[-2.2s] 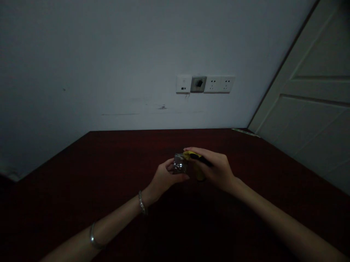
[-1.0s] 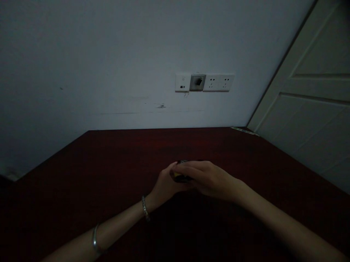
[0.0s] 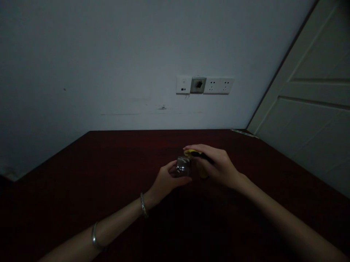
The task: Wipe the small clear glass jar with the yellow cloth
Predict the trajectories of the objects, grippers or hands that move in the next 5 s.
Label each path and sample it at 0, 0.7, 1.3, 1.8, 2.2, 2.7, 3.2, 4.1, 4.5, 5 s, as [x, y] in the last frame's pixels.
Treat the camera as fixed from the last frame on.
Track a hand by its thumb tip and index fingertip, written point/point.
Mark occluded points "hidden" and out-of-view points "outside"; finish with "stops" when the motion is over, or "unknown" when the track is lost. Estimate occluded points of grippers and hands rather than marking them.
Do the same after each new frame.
small clear glass jar: [183, 167] [179, 167] [181, 176] [180, 172] stops
yellow and black cloth: [197, 159] [190, 169] [191, 172] [191, 168] [192, 170] [199, 161] [196, 164] [184, 163] [195, 166] [186, 164]
left hand: [191, 179]/[186, 164] [187, 175]/[186, 170] [185, 173]/[187, 178] [190, 194]/[183, 159] [188, 189]/[180, 160] [188, 186]/[176, 160] stops
right hand: [196, 157]/[185, 150] [182, 192]/[179, 155] [182, 192]/[179, 153] [180, 186]/[181, 150] [184, 180]/[181, 151] [193, 153]/[193, 143] [189, 157]/[188, 151] [187, 169]/[178, 166] [188, 161]/[182, 156] [187, 167]/[176, 159]

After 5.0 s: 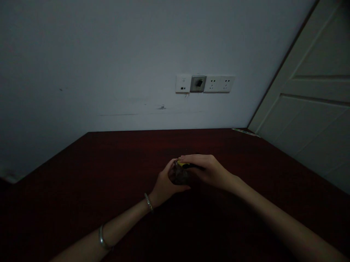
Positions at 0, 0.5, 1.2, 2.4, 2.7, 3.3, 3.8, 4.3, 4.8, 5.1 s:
yellow and black cloth: [188, 166] [196, 158] [189, 172] [193, 160] [188, 168] [192, 165] [195, 170] [192, 165] [190, 171] [184, 163]
left hand: [189, 188]/[178, 158] [191, 192]/[181, 160] [190, 189]/[179, 159] [188, 183]/[177, 161] [185, 178]/[177, 161] [187, 181]/[177, 161] [186, 180]/[177, 161] [188, 185]/[178, 160] [187, 181]/[176, 160] [191, 186]/[180, 157]
right hand: [189, 169]/[178, 161] [191, 160]/[183, 153] [188, 176]/[177, 172] [190, 160]/[184, 152] [187, 171]/[179, 163] [188, 164]/[182, 157] [189, 167]/[182, 160] [189, 167]/[181, 160] [189, 174]/[178, 168] [191, 167]/[180, 161]

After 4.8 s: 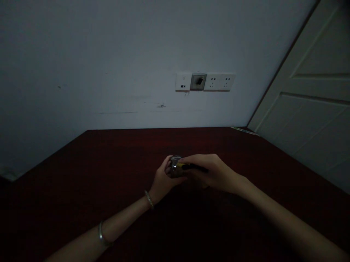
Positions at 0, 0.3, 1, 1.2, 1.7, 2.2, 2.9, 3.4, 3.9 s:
small clear glass jar: [174, 167] [179, 170] [178, 161] [178, 171] [180, 161] [180, 168] [180, 165] [184, 164] [183, 164]
yellow and black cloth: [190, 168] [184, 160] [175, 182] [182, 165] [192, 163] [196, 158] [186, 155] [190, 154] [191, 156]
left hand: [186, 179]/[176, 158] [190, 183]/[179, 155] [181, 168]/[177, 153] [191, 183]/[181, 155] [187, 181]/[182, 154] [193, 184]/[183, 157] [190, 175]/[183, 162] [190, 180]/[185, 157] [187, 187]/[180, 151]
right hand: [188, 171]/[178, 165] [191, 164]/[180, 158] [182, 184]/[170, 181] [189, 170]/[178, 164] [181, 184]/[172, 181] [193, 155]/[186, 147] [184, 189]/[180, 146] [183, 181]/[190, 138] [182, 180]/[189, 138]

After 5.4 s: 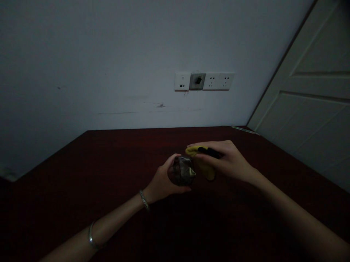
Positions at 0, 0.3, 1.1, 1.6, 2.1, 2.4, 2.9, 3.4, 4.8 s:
small clear glass jar: [183, 171] [184, 171] [183, 174] [181, 169] [178, 172] [177, 169] [177, 170] [179, 154] [179, 145]
yellow and black cloth: [202, 159] [198, 160] [193, 160] [196, 162] [189, 163] [189, 159] [186, 161] [194, 143] [189, 145]
left hand: [191, 193]/[183, 157] [191, 194]/[184, 156] [190, 194]/[183, 155] [190, 189]/[182, 156] [188, 187]/[180, 156] [186, 183]/[178, 155] [187, 184]/[179, 155] [187, 167]/[177, 145] [185, 154]/[179, 140]
right hand: [197, 158]/[189, 149] [192, 160]/[184, 151] [190, 163]/[180, 155] [191, 159]/[183, 153] [188, 168]/[177, 159] [189, 162]/[179, 151] [185, 165]/[176, 158] [193, 145]/[184, 134] [185, 142]/[181, 136]

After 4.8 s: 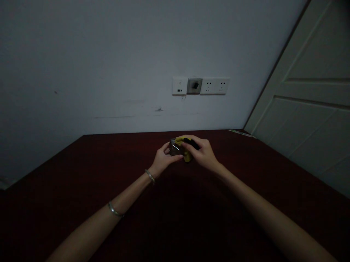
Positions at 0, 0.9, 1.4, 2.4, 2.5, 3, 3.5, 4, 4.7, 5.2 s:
small clear glass jar: [177, 148] [177, 147] [173, 145] [172, 150] [175, 151] [171, 144] [178, 145] [178, 147] [177, 153] [180, 159]
left hand: [182, 157]/[176, 143] [183, 158]/[178, 143] [182, 151]/[177, 143] [183, 158]/[173, 140] [185, 160]/[174, 140] [177, 153]/[171, 139] [182, 152]/[183, 150] [182, 149]/[184, 152] [186, 164]/[179, 146] [188, 174]/[181, 145]
right hand: [183, 145]/[178, 139] [189, 136]/[186, 133] [184, 144]/[179, 138] [185, 152]/[173, 144] [188, 149]/[175, 140] [185, 148]/[177, 140] [190, 138]/[184, 130] [176, 159]/[183, 127] [182, 140]/[177, 134] [184, 142]/[179, 140]

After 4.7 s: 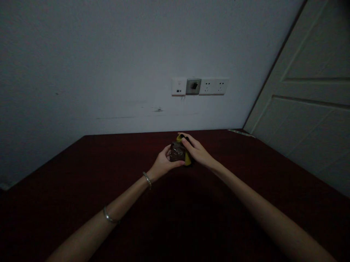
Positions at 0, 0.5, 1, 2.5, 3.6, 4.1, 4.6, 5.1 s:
small clear glass jar: [177, 153] [180, 158] [180, 155] [178, 151] [171, 151] [171, 147] [176, 151] [174, 151]
yellow and black cloth: [186, 149] [188, 148] [190, 145] [188, 147] [180, 149] [178, 151] [183, 143] [180, 147]
left hand: [185, 163]/[179, 146] [187, 173]/[180, 145] [187, 172]/[179, 144] [186, 163]/[177, 145] [182, 158]/[173, 142] [181, 157]/[173, 141] [186, 163]/[178, 144] [183, 159]/[176, 143]
right hand: [182, 140]/[177, 134] [183, 142]/[179, 141] [186, 140]/[182, 137] [186, 140]/[183, 135] [179, 154]/[171, 144] [178, 157]/[169, 147] [184, 147]/[176, 136] [180, 152]/[172, 142]

